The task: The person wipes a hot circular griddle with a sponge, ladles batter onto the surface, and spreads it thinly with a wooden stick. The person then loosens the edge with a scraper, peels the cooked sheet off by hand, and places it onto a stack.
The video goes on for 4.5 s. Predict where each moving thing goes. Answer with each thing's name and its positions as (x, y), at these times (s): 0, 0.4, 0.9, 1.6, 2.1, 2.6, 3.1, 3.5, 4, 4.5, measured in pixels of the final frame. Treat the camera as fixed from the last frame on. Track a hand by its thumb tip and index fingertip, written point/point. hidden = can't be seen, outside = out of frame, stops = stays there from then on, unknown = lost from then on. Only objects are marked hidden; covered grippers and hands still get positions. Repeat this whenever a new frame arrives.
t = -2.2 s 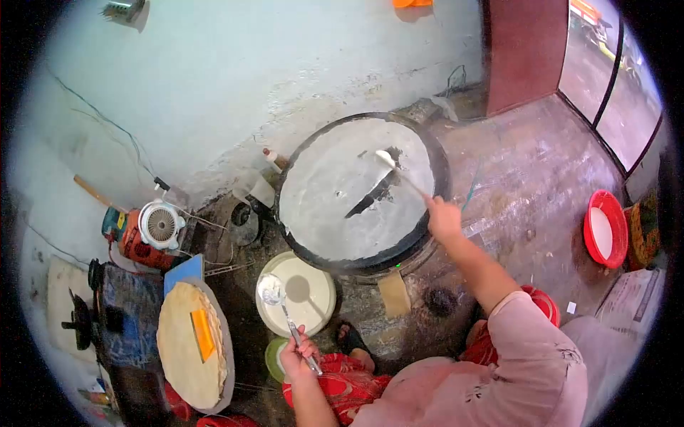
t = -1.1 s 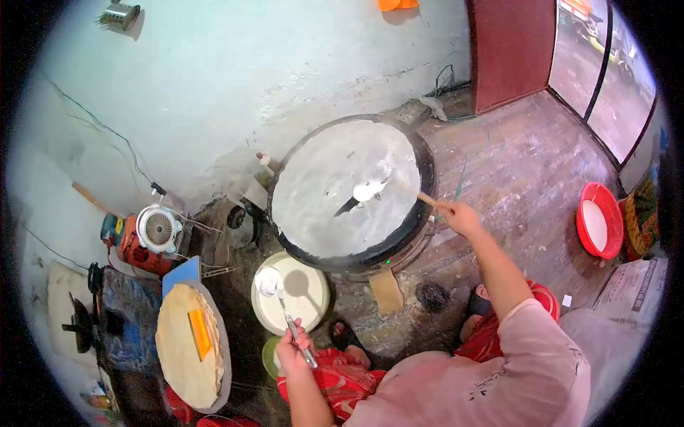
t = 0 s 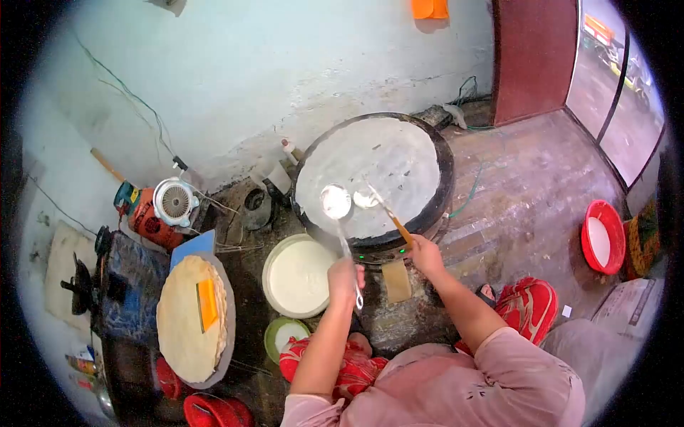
wooden spreading stick: (395, 221) (368, 220) (353, 255) (418, 211) (431, 216) (411, 202) (397, 209) (326, 271) (325, 253) (408, 183)
metal ladle: (344, 237) (348, 235) (273, 252) (303, 304) stops
left hand: (349, 259)/(355, 263) (347, 249)/(356, 242) (265, 280)/(281, 269) (276, 317)/(281, 318) (303, 260)/(310, 253) (332, 258)/(341, 254) (335, 258)/(344, 254) (340, 257)/(345, 250) (341, 258)/(345, 251) (352, 260)/(352, 252)
right hand: (414, 242)/(411, 235) (398, 248)/(394, 239) (398, 276)/(394, 263) (436, 238)/(431, 226) (443, 228)/(438, 219) (431, 225)/(426, 217) (408, 246)/(411, 222) (373, 277)/(366, 270) (379, 266)/(370, 257) (429, 199)/(425, 192)

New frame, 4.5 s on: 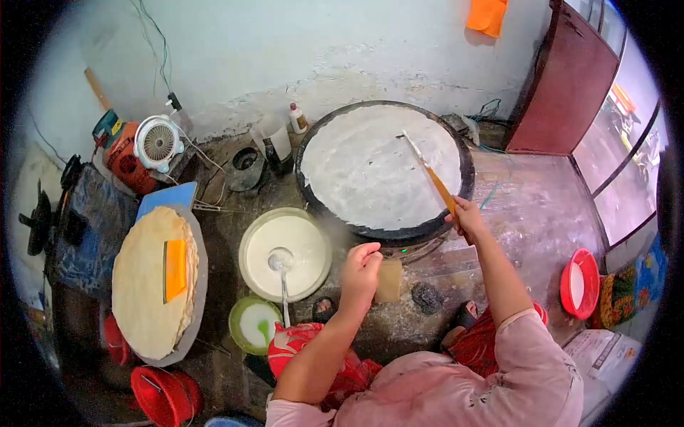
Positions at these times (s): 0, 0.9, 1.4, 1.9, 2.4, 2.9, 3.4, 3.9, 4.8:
wooden spreading stick: (437, 183) (435, 182) (448, 187) (451, 188) (414, 204) (416, 182) (439, 198) (427, 194) (463, 224)
left hand: (378, 254)/(377, 244) (380, 257)/(382, 249) (379, 257)/(381, 250) (380, 259)/(382, 252) (380, 261)/(382, 253) (382, 262)/(384, 254) (385, 266)/(386, 257) stops
right hand: (456, 205)/(451, 196) (454, 203)/(448, 194) (462, 211)/(457, 199) (461, 211)/(458, 202) (437, 229)/(430, 219) (431, 212)/(428, 209) (452, 227)/(448, 216) (440, 238)/(437, 223) (466, 264)/(467, 248)

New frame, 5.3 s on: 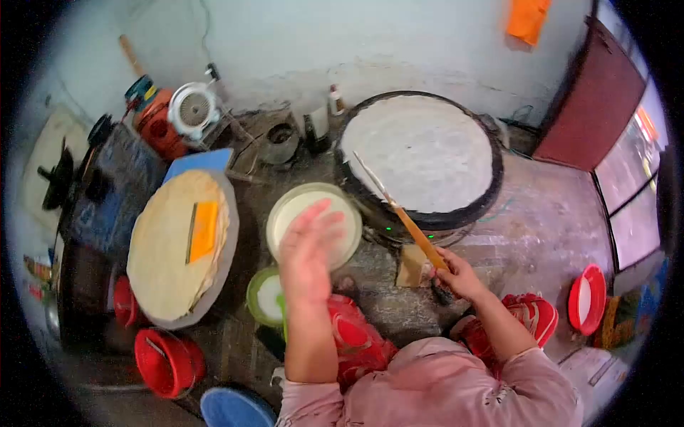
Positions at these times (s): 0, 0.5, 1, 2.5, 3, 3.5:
wooden spreading stick: (407, 222) (309, 278) (292, 289) (297, 281) (339, 225) (337, 231)
green plastic brush: (282, 312) (292, 313) (299, 313) (282, 315) stops
left hand: (314, 226)/(322, 208) (299, 325)/(286, 322) (301, 334)/(304, 337) (289, 328)/(292, 331) (275, 302)/(262, 293) (217, 236)/(195, 235)
right hand: (437, 269)/(433, 250) (344, 274)/(341, 268) (312, 284)/(309, 280) (324, 275)/(311, 273) (356, 250)/(356, 232) (389, 291)/(387, 282)

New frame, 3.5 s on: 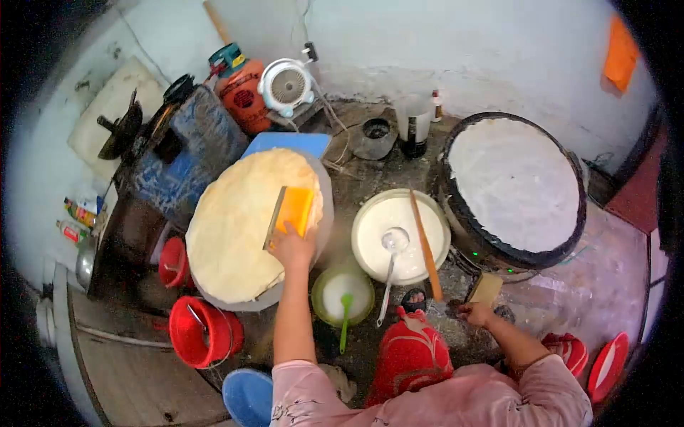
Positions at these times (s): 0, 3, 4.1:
orange scraper: (291, 215) (436, 154) (589, 236)
left hand: (310, 230)/(283, 223) (479, 253)/(462, 234) (483, 326)/(470, 305)
right hand: (461, 317)/(460, 308) (446, 151)/(432, 144) (590, 237)/(599, 234)

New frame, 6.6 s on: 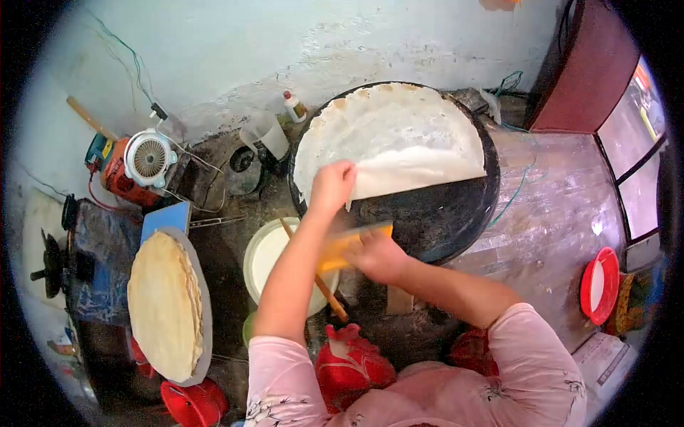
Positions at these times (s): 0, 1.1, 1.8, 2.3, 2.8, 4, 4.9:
orange scraper: (353, 246) (365, 299) (440, 308) (394, 190) (496, 149) (321, 165) (197, 349)
thin round crepe sheet: (389, 144) (394, 156) (402, 146) (410, 122) (390, 140) (262, 231) (162, 305)
left hand: (354, 170)/(353, 169) (375, 223)/(383, 211) (365, 214)/(368, 207) (372, 106)/(369, 104) (355, 183)/(364, 170) (148, 256)/(148, 253) (147, 385)/(137, 378)
right hand: (358, 256)/(354, 252) (400, 298)/(393, 290) (473, 323)/(469, 304) (407, 199)/(406, 193) (500, 161)/(499, 152) (295, 108)/(291, 68) (173, 322)/(156, 320)

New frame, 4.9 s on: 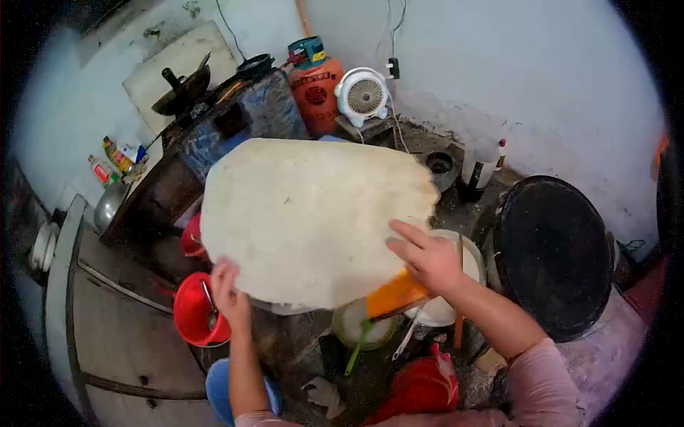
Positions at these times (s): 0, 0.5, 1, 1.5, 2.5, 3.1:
wooden spreading stick: (461, 304) (461, 304) (461, 304) (460, 283) (466, 289) (470, 290)
orange scraper: (398, 296) (468, 291) (350, 233) (341, 234) stops
thin round crepe sheet: (317, 221) (300, 228) stops
left hand: (239, 281)/(237, 267) (255, 293)/(259, 283) (320, 336)/(326, 322) (365, 368)/(368, 359) (384, 366)/(387, 357) (390, 364)/(393, 355)
right hand: (410, 255)/(395, 240) (480, 256)/(482, 261) (359, 231)/(358, 225) (445, 325)/(472, 309) (488, 338)/(486, 332) (469, 328)/(473, 318)

